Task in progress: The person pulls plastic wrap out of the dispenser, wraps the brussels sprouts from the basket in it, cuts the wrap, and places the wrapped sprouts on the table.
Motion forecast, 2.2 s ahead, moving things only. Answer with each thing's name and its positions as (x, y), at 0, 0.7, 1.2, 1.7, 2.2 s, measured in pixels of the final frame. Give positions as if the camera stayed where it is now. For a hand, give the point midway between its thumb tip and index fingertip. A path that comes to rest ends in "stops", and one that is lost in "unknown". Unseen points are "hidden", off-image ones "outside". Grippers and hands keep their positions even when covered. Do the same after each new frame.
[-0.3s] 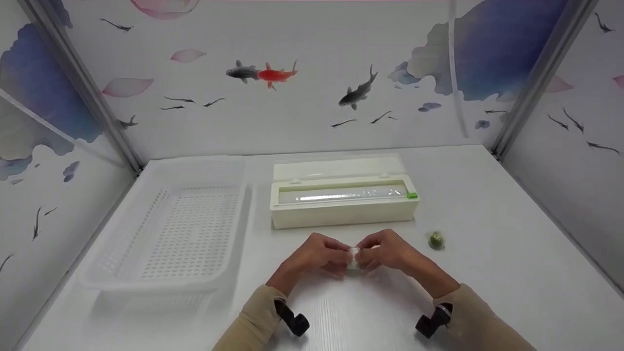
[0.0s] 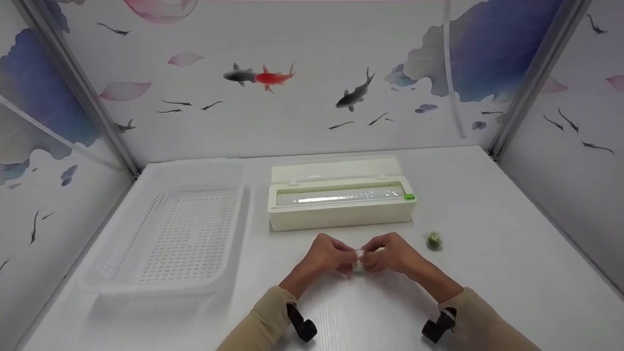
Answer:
plastic-wrapped brussels sprout: (359, 260) (393, 244) (413, 245) (437, 251) (445, 255)
left hand: (364, 255) (392, 244) (411, 243) (436, 252) (443, 260)
right hand: (364, 256) (399, 244) (419, 244) (439, 250) (447, 257)

